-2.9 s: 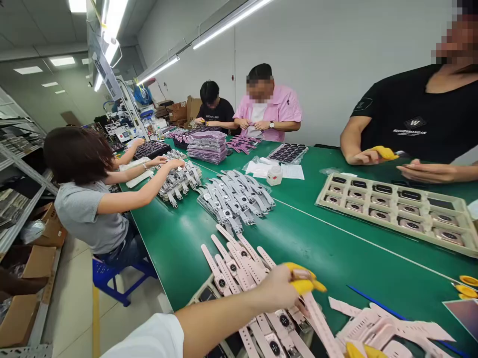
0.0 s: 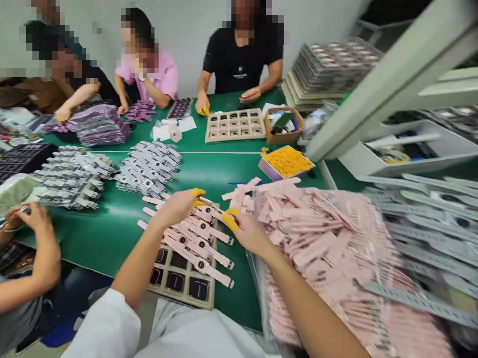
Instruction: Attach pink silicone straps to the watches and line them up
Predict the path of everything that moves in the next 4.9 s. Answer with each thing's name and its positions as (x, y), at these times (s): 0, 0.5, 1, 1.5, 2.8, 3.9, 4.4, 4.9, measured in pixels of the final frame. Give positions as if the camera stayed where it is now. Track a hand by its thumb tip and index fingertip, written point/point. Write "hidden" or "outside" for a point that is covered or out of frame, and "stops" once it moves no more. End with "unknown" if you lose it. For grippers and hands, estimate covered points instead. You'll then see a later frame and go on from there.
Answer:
watch with pink straps: (205, 203) (179, 260) (179, 260) (179, 260) hidden hidden hidden hidden
square smartwatch body: (161, 256) (161, 256) hidden hidden (214, 205) (222, 215) (222, 213) (178, 193)
pair of pink silicone straps: hidden hidden hidden (293, 202) (230, 221) (230, 225) (232, 225) (203, 212)
left hand: (195, 203)/(206, 197) (157, 237)/(168, 238) (164, 254)/(169, 259) (158, 263)/(159, 259) (214, 206)/(219, 199) (220, 217)/(231, 208) (222, 218)/(227, 207) (185, 188)/(181, 190)
right hand: (225, 219)/(225, 225) (284, 200)/(307, 182) (283, 203)/(285, 197) (291, 202)/(286, 190) (223, 210)/(226, 217) (223, 213)/(227, 223) (225, 212)/(227, 222) (217, 218)/(219, 231)

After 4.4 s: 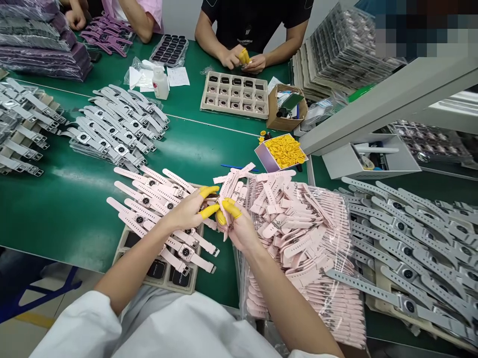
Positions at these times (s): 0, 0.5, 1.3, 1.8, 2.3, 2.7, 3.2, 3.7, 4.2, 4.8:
square smartwatch body: (214, 198) (160, 168) (214, 201) (210, 205) (210, 196) (171, 200) (135, 242) stops
pair of pink silicone straps: (223, 212) (192, 195) (220, 208) (217, 214) (223, 203) (190, 206) (144, 237) (149, 247) stops
left hand: (214, 204)/(221, 192) (174, 164)/(166, 165) (210, 205)/(223, 194) (208, 206)/(219, 198) (203, 204)/(219, 187) (151, 202)/(160, 202) (106, 237)/(119, 232) (123, 240)/(124, 241) (123, 233)/(123, 230) (175, 286)/(169, 289)
right hand: (223, 201)/(221, 210) (211, 207)/(209, 218) (219, 202)/(221, 210) (215, 204)/(217, 210) (220, 201)/(220, 206) (213, 215)/(216, 223) (284, 191)/(286, 178) (281, 195)/(284, 190) (280, 198)/(287, 188) (318, 214)/(325, 198)

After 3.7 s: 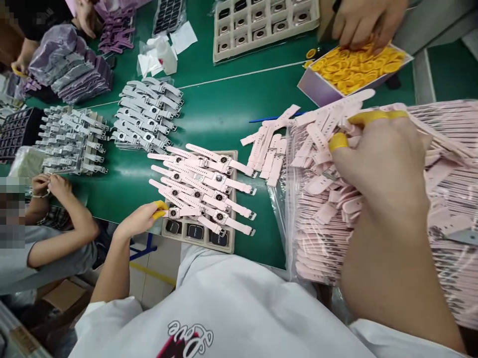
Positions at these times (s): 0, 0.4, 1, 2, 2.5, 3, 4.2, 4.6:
square smartwatch body: (219, 238) (219, 238) (219, 238) (221, 156) (236, 166) (236, 165) (235, 164) (231, 160)
pair of pink silicone straps: hidden hidden (365, 126) (236, 169) (240, 179) (237, 184) (247, 182) (248, 179)
left hand: (164, 210)/(166, 212) (163, 205)/(163, 203) (214, 245)/(210, 247) (217, 167)/(222, 159) (226, 175)/(247, 159) (225, 173)/(245, 158) (231, 169)/(242, 161) (229, 165)/(236, 154)
right hand: (336, 133)/(345, 125) (335, 138)/(349, 121) (365, 129)/(386, 102) (243, 162)/(242, 172) (233, 167)/(237, 179) (230, 171)/(235, 177) (232, 162)/(242, 173) (233, 157)/(238, 168)

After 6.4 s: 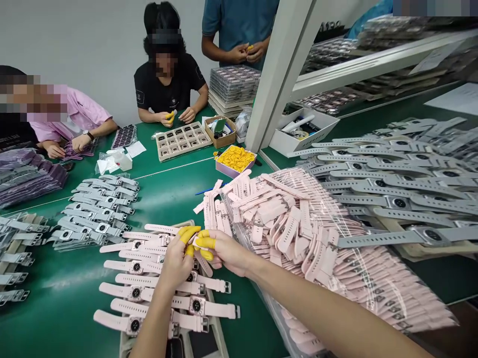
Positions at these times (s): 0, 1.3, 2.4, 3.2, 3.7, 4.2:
square smartwatch body: (192, 240) (198, 240) (202, 234) (193, 237) (157, 259) hidden
pair of pink silicone straps: (196, 247) (202, 246) (208, 240) (202, 243) (177, 256) hidden
left hand: (189, 244)/(199, 229) (196, 243)/(202, 231) (196, 240)/(208, 222) (187, 248)/(198, 226) (137, 268)/(147, 262) (179, 344)/(190, 346)
right hand: (191, 244)/(198, 244) (201, 241)/(205, 240) (203, 232)/(211, 237) (197, 241)/(203, 247) (207, 236)/(208, 230) (243, 211)/(245, 203)

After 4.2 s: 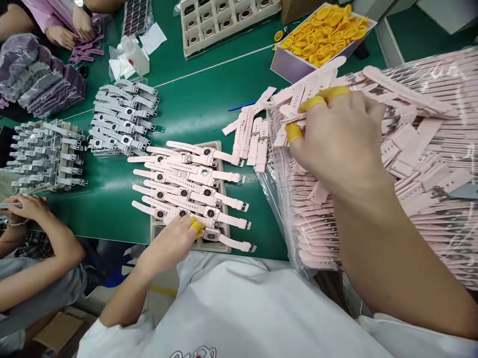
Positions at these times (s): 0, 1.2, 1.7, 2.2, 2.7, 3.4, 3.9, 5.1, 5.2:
square smartwatch body: hidden hidden (230, 282) (190, 242) (199, 162) (197, 164) (200, 168) (206, 173) (205, 173)
pair of pink silicone straps: hidden (292, 115) (232, 160) (224, 157) (213, 175) (213, 169) (213, 173) (216, 180) (214, 179)
left hand: (192, 231)/(201, 233) (189, 240)/(187, 236) (232, 287)/(235, 286) (197, 252)/(204, 241) (207, 166)/(217, 149) (206, 172)/(216, 151) (206, 172)/(217, 160) (208, 176)/(223, 160) (207, 174)/(221, 158)
right hand: (295, 123)/(303, 112) (271, 119)/(260, 111) (226, 167)/(225, 166) (219, 164)/(221, 166) (207, 172)/(212, 177) (208, 167)/(219, 175) (207, 169)/(218, 177) (207, 177)/(217, 183) (206, 174)/(217, 180)

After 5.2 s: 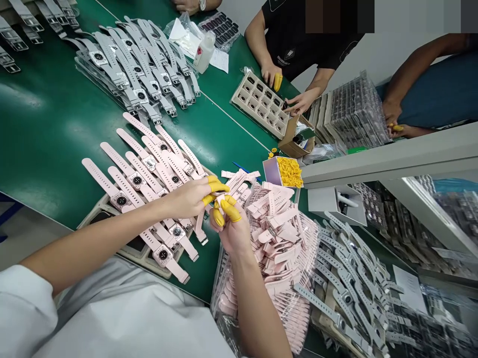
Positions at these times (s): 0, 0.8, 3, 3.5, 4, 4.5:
pair of pink silicone straps: hidden hidden (281, 226) (246, 229) (270, 217) (224, 212)
left hand: (210, 195)/(231, 193) (215, 201)/(223, 198) (107, 233)/(106, 231) (108, 231)/(106, 224) (96, 221)/(98, 228) (214, 190)/(225, 177)
right hand: (221, 199)/(220, 208) (220, 198)/(222, 212) (284, 225)/(282, 211) (260, 220)/(255, 217) (281, 209)/(263, 214) (227, 204)/(220, 209)

